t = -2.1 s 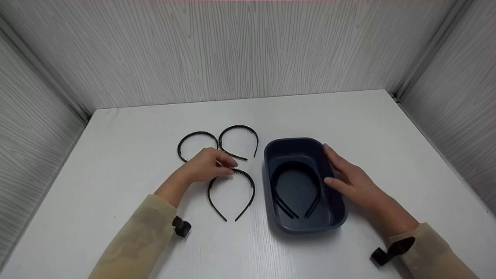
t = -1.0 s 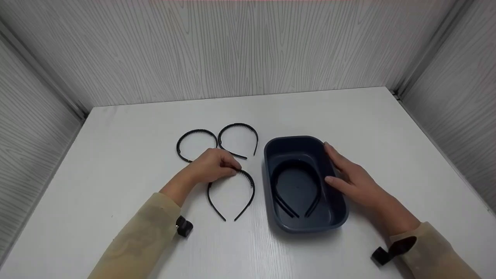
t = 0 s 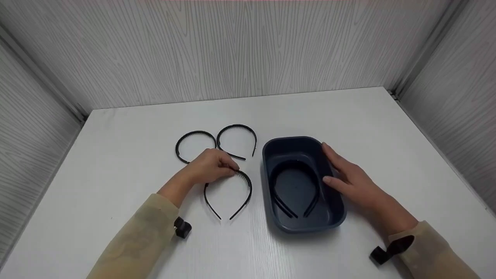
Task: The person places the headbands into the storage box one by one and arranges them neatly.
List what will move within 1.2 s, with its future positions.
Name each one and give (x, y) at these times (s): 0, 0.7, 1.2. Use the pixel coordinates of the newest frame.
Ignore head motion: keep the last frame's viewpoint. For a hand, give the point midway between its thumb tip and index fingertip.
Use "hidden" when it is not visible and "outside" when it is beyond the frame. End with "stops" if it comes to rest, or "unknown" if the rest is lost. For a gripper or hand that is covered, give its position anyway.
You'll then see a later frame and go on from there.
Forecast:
black toothed headband: (228, 192) (224, 183) (234, 167)
left hand: (234, 168) (229, 157) (237, 140)

